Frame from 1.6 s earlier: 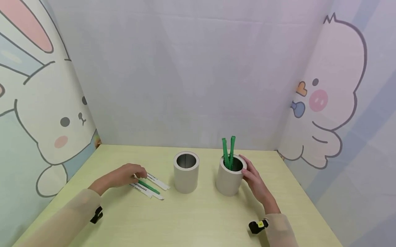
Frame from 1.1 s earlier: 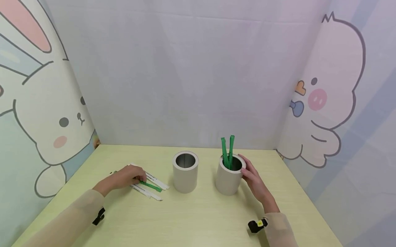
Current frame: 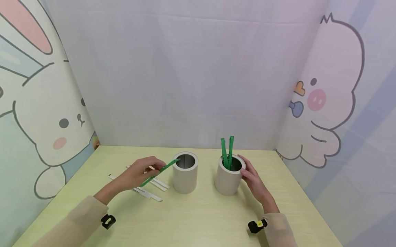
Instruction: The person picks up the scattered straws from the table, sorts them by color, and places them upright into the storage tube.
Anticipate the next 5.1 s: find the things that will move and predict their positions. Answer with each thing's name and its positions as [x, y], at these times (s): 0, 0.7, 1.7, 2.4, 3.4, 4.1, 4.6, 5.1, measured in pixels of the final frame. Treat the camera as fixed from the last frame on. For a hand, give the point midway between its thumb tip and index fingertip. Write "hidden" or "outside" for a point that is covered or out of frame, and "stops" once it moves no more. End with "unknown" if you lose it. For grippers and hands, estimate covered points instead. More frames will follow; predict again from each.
green wrapped straw: [160, 172] [194, 153] [225, 136] [225, 153] stops
left hand: [160, 173] [194, 150] [226, 134] [224, 147] [171, 134] [139, 141] [134, 150] [136, 160]
right hand: [241, 164] [242, 163] [242, 163] [242, 163] [239, 148] [202, 152] [194, 157] [193, 160]

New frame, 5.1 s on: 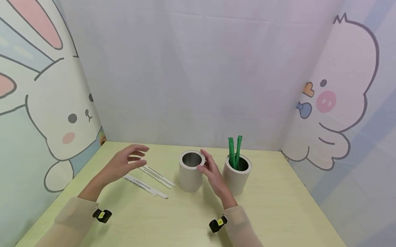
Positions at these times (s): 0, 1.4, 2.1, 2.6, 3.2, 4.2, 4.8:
white wrapped straw: [137, 183] [137, 183] [138, 188] [142, 182] [152, 158] [174, 132] [179, 134]
left hand: [144, 158] [132, 189] [134, 189] [136, 185] [149, 160] [173, 132] [179, 135]

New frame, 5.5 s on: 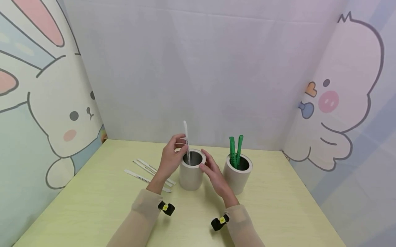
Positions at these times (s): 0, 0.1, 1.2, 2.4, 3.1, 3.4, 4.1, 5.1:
white wrapped straw: [187, 144] [189, 148] [197, 150] stops
white wrapped straw: [145, 180] [145, 180] [145, 180] [149, 185] [161, 161] [168, 149] [176, 130] [184, 136]
left hand: [187, 142] [186, 141] [149, 172] [145, 187] [157, 165] [164, 153] [173, 130] [181, 136]

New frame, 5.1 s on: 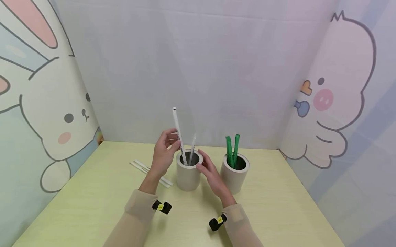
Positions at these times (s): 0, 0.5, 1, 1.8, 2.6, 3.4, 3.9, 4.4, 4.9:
white wrapped straw: [180, 137] [182, 141] [192, 147] stops
white wrapped straw: [145, 172] [145, 172] [145, 172] [145, 172] [150, 176] [151, 176] [153, 167] [155, 150] [163, 134]
left hand: [178, 136] [181, 140] [169, 136] [149, 166] [146, 178] [148, 178] [150, 170] [154, 152] [161, 135]

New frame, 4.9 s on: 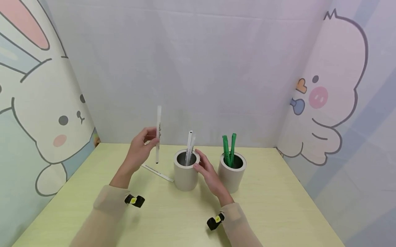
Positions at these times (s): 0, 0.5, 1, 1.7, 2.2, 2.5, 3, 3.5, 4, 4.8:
white wrapped straw: [158, 134] [164, 129] [167, 132] [177, 140] [178, 149] stops
left hand: [157, 136] [163, 129] [166, 131] [177, 140] [171, 137] [162, 137] [154, 151] [152, 168] [155, 172] [147, 173]

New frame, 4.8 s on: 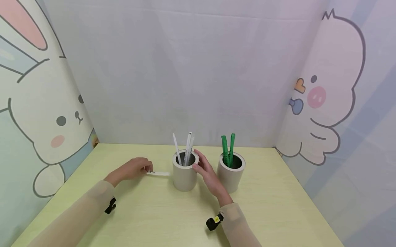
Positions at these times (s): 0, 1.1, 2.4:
white wrapped straw: [149, 173] [156, 141] [164, 131]
left hand: [146, 173] [154, 142] [161, 130]

